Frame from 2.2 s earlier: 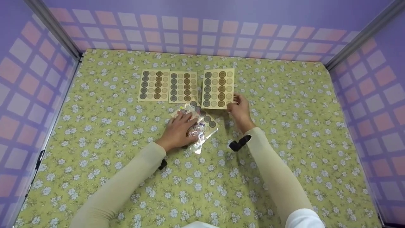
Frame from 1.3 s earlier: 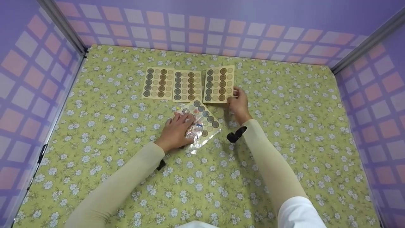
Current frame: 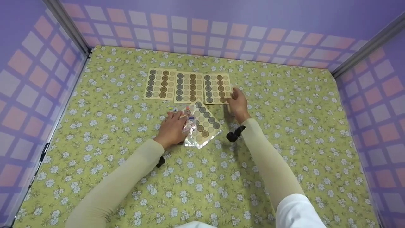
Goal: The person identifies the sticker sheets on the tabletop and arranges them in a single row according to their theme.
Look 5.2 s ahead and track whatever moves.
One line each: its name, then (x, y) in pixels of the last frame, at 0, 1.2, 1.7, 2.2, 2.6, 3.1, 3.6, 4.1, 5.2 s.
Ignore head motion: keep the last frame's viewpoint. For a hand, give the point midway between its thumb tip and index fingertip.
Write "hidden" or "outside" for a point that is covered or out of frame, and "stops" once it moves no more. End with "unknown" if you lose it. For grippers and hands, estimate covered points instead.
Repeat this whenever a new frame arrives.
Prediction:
kraft round-seal sticker sheet: (202, 124) (202, 124) (202, 124) (203, 122) (202, 121) (217, 119) (231, 106) (233, 103) (233, 102)
clear sheet of mixed picture stickers: (191, 129) (191, 128) (191, 129) (191, 129) (191, 129) (194, 131) (199, 131) (201, 135) (203, 144)
left hand: (186, 126) (193, 124) (192, 126) (193, 126) (193, 126) (196, 130) (206, 133) (207, 120) (211, 120)
right hand: (228, 90) (218, 98) (210, 104) (206, 107) (206, 109) (223, 107) (240, 100) stops

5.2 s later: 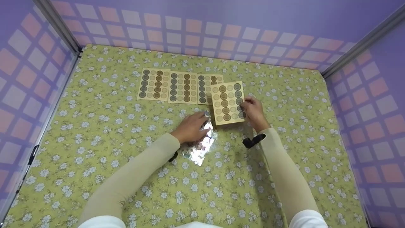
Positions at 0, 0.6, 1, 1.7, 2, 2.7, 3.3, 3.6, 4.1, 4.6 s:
kraft round-seal sticker sheet: (228, 103) (228, 104) (224, 106) (219, 106) (218, 107) (215, 102) (219, 102) (223, 98) (235, 90) (242, 86)
left hand: (206, 120) (189, 112) (195, 108) (204, 103) (206, 105) (203, 101) (208, 101) (206, 99) (206, 110) (204, 130)
right hand: (237, 99) (237, 100) (233, 102) (228, 104) (226, 104) (228, 101) (228, 102) (233, 99) (245, 91) (252, 88)

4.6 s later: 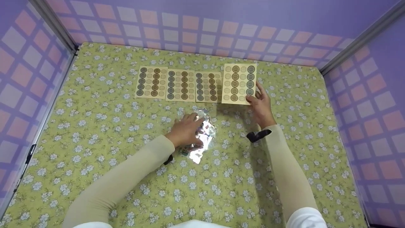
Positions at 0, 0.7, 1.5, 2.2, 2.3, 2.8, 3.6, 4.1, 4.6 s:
left hand: (202, 128) (199, 138) (198, 137) (199, 137) (199, 137) (199, 137) (199, 127) (201, 122) (203, 119)
right hand: (249, 85) (250, 85) (248, 85) (246, 87) (246, 88) (250, 89) (229, 97) (212, 108) (205, 113)

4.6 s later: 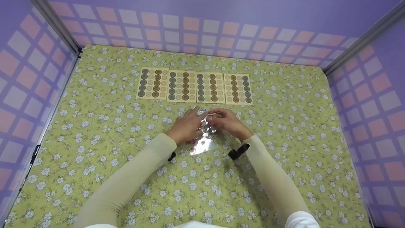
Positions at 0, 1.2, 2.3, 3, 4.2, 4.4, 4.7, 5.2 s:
clear cartoon-figure sticker sheet: (202, 123) (206, 114) (206, 129) (208, 128) (214, 107) (213, 110) (214, 111) (220, 111)
left hand: (203, 120) (192, 108) (202, 111) (200, 103) (201, 104) (203, 107) (204, 109) (208, 109)
right hand: (206, 113) (218, 105) (213, 111) (214, 113) (224, 102) (226, 102) (228, 103) (232, 103)

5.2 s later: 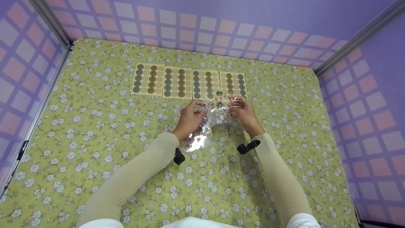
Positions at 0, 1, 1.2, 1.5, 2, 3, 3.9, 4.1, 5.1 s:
clear cartoon-figure sticker sheet: (218, 107) (241, 109) (241, 113) (239, 116) (236, 121) stops
clear sheet of pink and colorful stickers: hidden hidden hidden (191, 124) (192, 123) (197, 111) (207, 96) (209, 100) (208, 108)
left hand: (205, 106) (200, 132) (200, 132) (199, 129) (202, 120) (201, 99) (192, 93) (192, 94) (200, 97)
right hand: (228, 101) (251, 104) (250, 107) (249, 109) (251, 109) (224, 106) (224, 101) (225, 100) (226, 97)

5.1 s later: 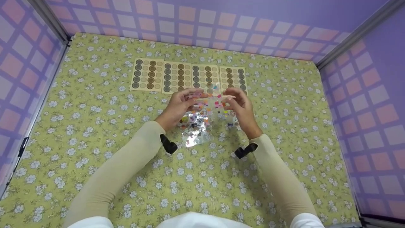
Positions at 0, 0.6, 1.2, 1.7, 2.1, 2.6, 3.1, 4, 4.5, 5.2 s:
clear cartoon-figure sticker sheet: (234, 117) (234, 117) (234, 117) (234, 117) (234, 117) (234, 117) (234, 117) (234, 117) (234, 117) (240, 111)
clear sheet of pink and colorful stickers: (208, 103) (220, 105) (229, 107) (225, 112) (223, 111) (219, 112) (214, 112) stops
clear sheet of mixed picture stickers: (193, 126) (193, 126) (192, 125) (183, 122) (173, 120) (158, 117) stops
left hand: (199, 92) (201, 94) (204, 129) (191, 128) (179, 124) (166, 116) (195, 112) (213, 115) (214, 113) (216, 111)
right hand: (225, 91) (232, 94) (240, 97) (234, 101) (231, 103) (228, 104) (224, 105) (223, 108) (238, 104) (236, 111)

